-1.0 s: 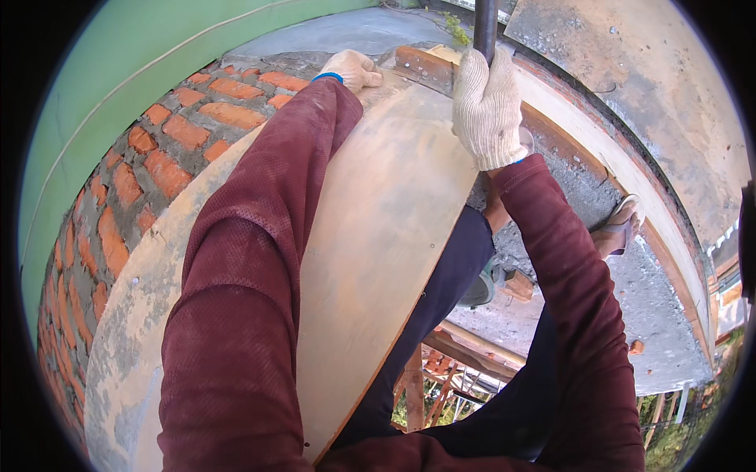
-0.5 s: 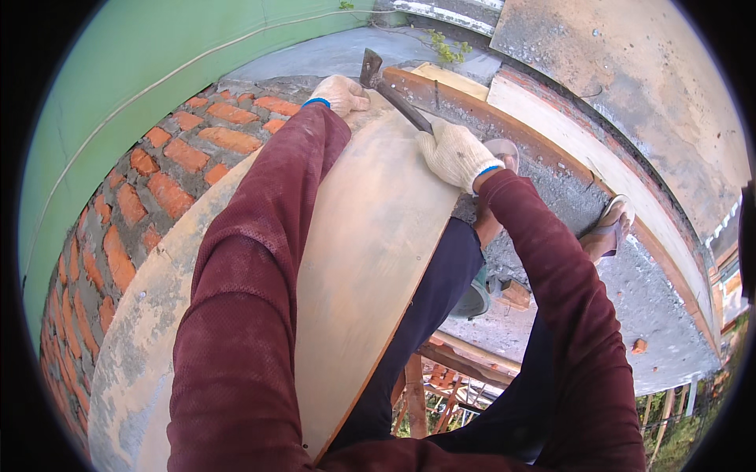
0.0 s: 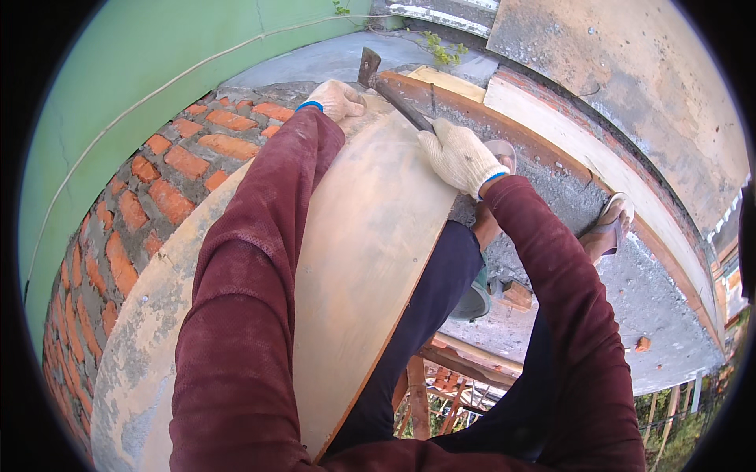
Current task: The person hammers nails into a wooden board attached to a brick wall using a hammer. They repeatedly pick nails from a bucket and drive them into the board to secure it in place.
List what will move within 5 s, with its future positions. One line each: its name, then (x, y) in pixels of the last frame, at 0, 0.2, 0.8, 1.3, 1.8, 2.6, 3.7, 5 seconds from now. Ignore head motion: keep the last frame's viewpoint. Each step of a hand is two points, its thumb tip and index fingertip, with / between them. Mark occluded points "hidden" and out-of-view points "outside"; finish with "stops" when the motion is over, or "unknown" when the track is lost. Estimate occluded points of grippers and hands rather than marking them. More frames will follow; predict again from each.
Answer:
hammer with dark metal handle: (396, 100) (408, 64) (393, 100) (392, 90) (388, 84) (398, 91) (413, 42) (395, 91)
left hand: (360, 107)/(359, 102) (342, 100)/(342, 84) (317, 104)/(314, 92) (313, 109)/(314, 103) (310, 111)/(311, 100) (311, 111)/(312, 98) (320, 114)/(322, 104) (319, 116)/(321, 104)
right hand: (420, 133)/(436, 130) (429, 126)/(444, 124) (428, 114)/(438, 116) (422, 120)/(438, 118) (425, 115)/(440, 112) (429, 120)/(448, 118) (425, 92)/(438, 93) (428, 112)/(444, 110)

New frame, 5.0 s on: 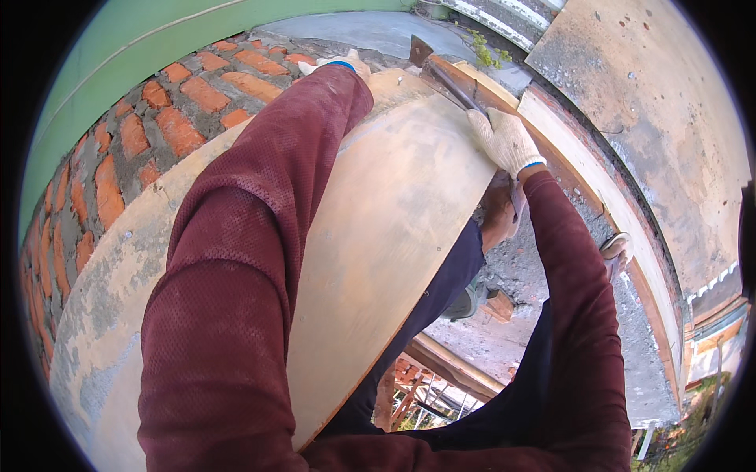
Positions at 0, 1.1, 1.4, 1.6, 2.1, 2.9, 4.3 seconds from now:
hammer with dark metal handle: (444, 80) (496, 38) (443, 80) (553, 45) (570, 41) (472, 42) (488, 42)
right hand: (472, 110)/(485, 113) (486, 83)/(481, 79) (470, 106)/(480, 107) (494, 72)/(494, 83) (490, 82)/(481, 84) (478, 85)/(481, 86) (476, 81)/(484, 82)

